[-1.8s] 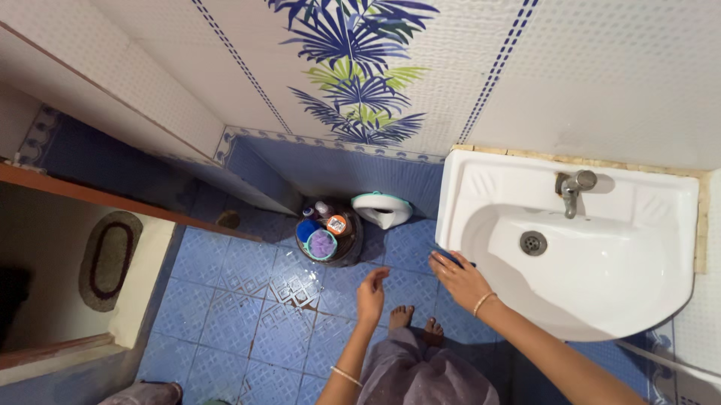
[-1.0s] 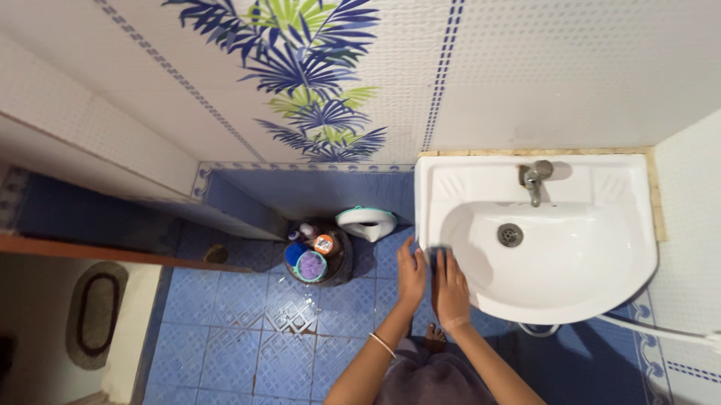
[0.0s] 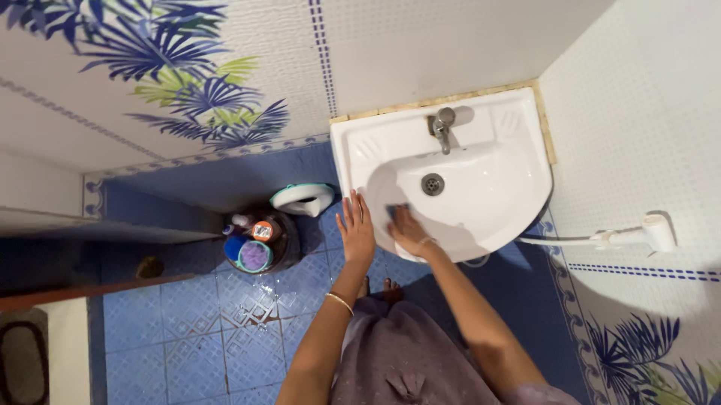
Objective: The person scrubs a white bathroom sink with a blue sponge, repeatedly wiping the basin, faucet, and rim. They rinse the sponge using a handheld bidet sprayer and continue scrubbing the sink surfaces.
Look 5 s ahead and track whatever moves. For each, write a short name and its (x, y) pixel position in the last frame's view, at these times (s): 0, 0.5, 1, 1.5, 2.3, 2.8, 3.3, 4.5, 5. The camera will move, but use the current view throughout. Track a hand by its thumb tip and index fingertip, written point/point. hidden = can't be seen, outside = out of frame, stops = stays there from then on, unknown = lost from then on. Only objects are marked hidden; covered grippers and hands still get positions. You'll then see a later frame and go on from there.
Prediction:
blue scrub sponge: (395, 211) (457, 203) (411, 210) (456, 171) (429, 144) (435, 154) (501, 138) (526, 108) (546, 164)
left hand: (362, 224)/(358, 196) (385, 225)/(360, 196) (395, 252)/(357, 197) (395, 250)/(358, 195) (397, 251)/(359, 196) (398, 251)/(360, 196) (399, 250)/(359, 195) (399, 247)/(358, 194) (377, 212)/(361, 191)
right hand: (389, 224)/(399, 206) (432, 220)/(454, 199) (415, 222)/(412, 206) (442, 178)/(454, 165) (414, 167)/(419, 140) (445, 168)/(431, 151) (487, 155)/(489, 136) (509, 123)/(524, 92) (534, 181)/(545, 150)

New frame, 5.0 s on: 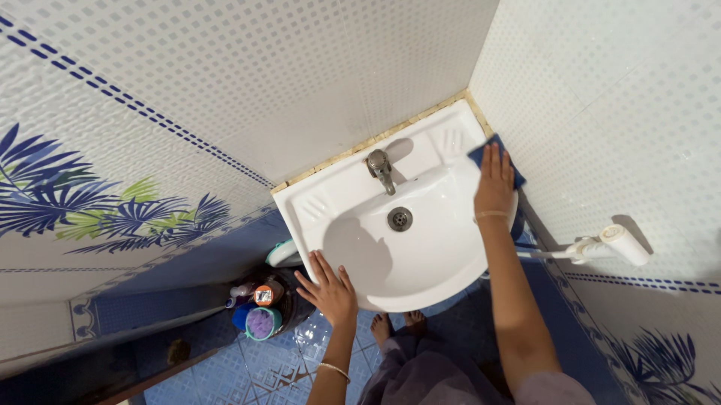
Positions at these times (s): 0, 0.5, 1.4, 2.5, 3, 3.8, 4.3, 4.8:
blue scrub sponge: (496, 162) (484, 230) (466, 171) (476, 180) (477, 185) (394, 272) (464, 197) (368, 257)
left hand: (340, 267)/(316, 252) (347, 274)/(331, 247) (349, 276)/(336, 249) (350, 277)/(338, 250) (351, 276)/(343, 252) (352, 278)/(348, 257) (349, 281)/(347, 261) (346, 278)/(338, 247)
right hand: (490, 183)/(489, 148) (477, 246)/(472, 219) (438, 185)/(458, 154) (475, 197)/(459, 174) (476, 205)/(467, 174) (398, 287)/(396, 270) (454, 226)/(460, 198) (369, 277)/(361, 252)

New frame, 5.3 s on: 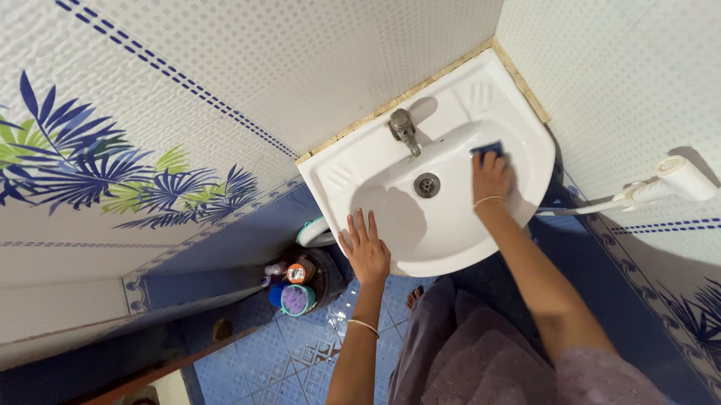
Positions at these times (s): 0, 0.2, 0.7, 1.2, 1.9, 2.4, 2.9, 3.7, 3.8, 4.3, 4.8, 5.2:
blue scrub sponge: (487, 153) (404, 218) (416, 165) (373, 177) (379, 166) (382, 150) (383, 134) (380, 218) (394, 235) (473, 196) (472, 200) (496, 154)
left hand: (375, 242)/(369, 211) (376, 242)/(364, 209) (375, 243)/(363, 210) (377, 242)/(361, 210) (377, 242)/(361, 211) (375, 239)/(360, 208) (374, 238)/(353, 211) (387, 245)/(365, 213) (387, 247)/(364, 213) (386, 245)/(369, 210) (391, 240)/(372, 211) (391, 240)/(374, 211)
right hand: (480, 174)/(479, 153) (407, 223)/(404, 204) (420, 156)/(432, 153) (368, 186)/(372, 170) (382, 182)/(372, 163) (382, 176)/(373, 151) (379, 151)/(377, 130) (372, 228)/(367, 219) (398, 243)/(390, 238) (467, 215)/(468, 203) (476, 217)/(473, 213) (482, 169)/(487, 153)

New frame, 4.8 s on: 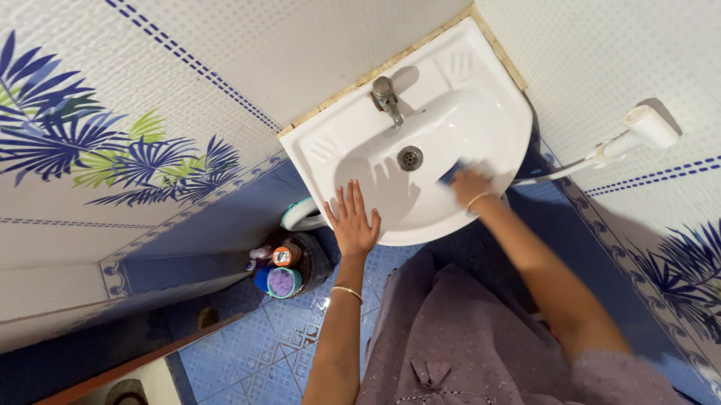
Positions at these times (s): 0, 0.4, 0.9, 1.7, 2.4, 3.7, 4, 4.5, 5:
blue scrub sponge: (454, 173) (476, 125) (390, 180) (414, 208) (436, 216) (516, 99) (471, 57) (435, 75) (448, 75)
right hand: (458, 189)/(456, 187) (463, 141)/(467, 125) (395, 191)/(384, 184) (411, 212)/(403, 207) (445, 228)/(431, 220) (508, 113)/(509, 92) (469, 76)/(468, 54) (439, 93)/(433, 85) (449, 91)/(445, 72)

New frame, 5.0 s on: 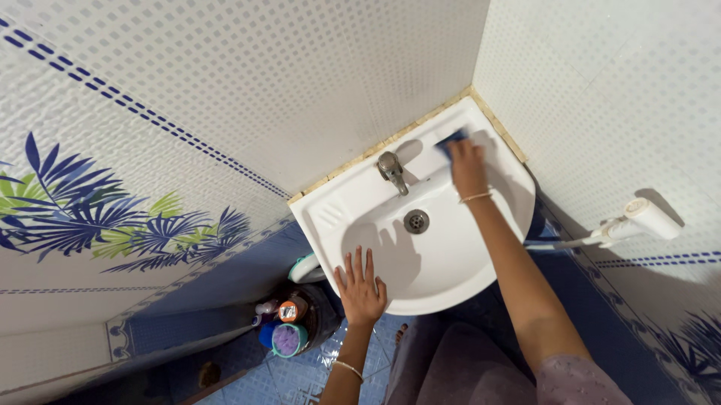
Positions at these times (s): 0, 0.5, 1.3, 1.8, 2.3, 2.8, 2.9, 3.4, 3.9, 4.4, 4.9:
blue scrub sponge: (453, 144) (471, 152) (479, 162) (519, 167) (383, 287) (333, 197) (364, 178) (310, 211) (342, 268) (348, 277) (493, 288)
left hand: (378, 280)/(367, 249) (377, 280)/(368, 249) (378, 279)/(367, 249) (379, 281)/(368, 250) (360, 278)/(344, 257) (320, 304)/(306, 286) (317, 303)/(304, 285) (313, 309)/(304, 291) (305, 316)/(300, 298) (313, 311)/(311, 290) (370, 296)/(343, 273)
right hand: (454, 159)/(450, 141) (464, 170)/(474, 150) (474, 168)/(485, 154) (511, 167)/(509, 157) (388, 297)/(379, 281) (345, 207)/(333, 192) (365, 190)/(364, 171) (301, 236)/(299, 230) (352, 304)/(354, 295) (356, 305)/(354, 294) (512, 307)/(495, 304)

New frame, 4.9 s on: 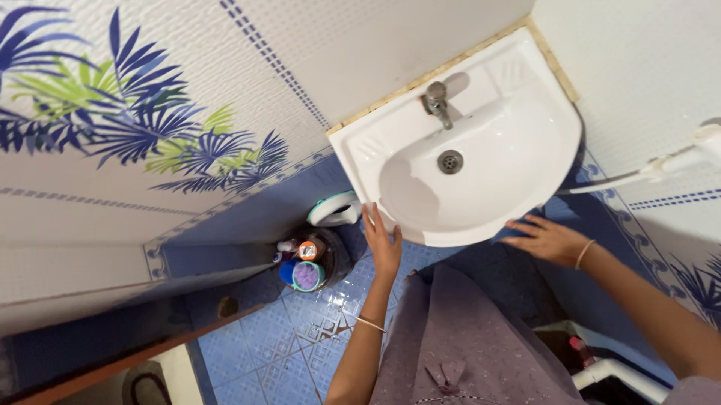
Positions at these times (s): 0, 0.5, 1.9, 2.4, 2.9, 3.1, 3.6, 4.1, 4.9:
blue scrub sponge: (515, 228) (527, 197) (514, 125) (411, 203) (413, 147) (435, 134) (408, 119) (420, 144) (519, 60)
left hand: (397, 227)/(373, 203) (400, 229)/(373, 205) (431, 229)/(391, 196) (433, 232)/(392, 194) (434, 232)/(388, 194) (434, 232)/(389, 194) (432, 235)/(388, 196) (439, 233)/(393, 194) (438, 230)/(396, 190)
right hand: (532, 245)/(515, 244) (534, 223)/(519, 206) (485, 151)/(501, 127) (420, 219)/(411, 201) (412, 145)/(426, 140) (432, 131)/(451, 121) (394, 139)/(402, 119) (426, 153)/(420, 136) (514, 81)/(510, 55)

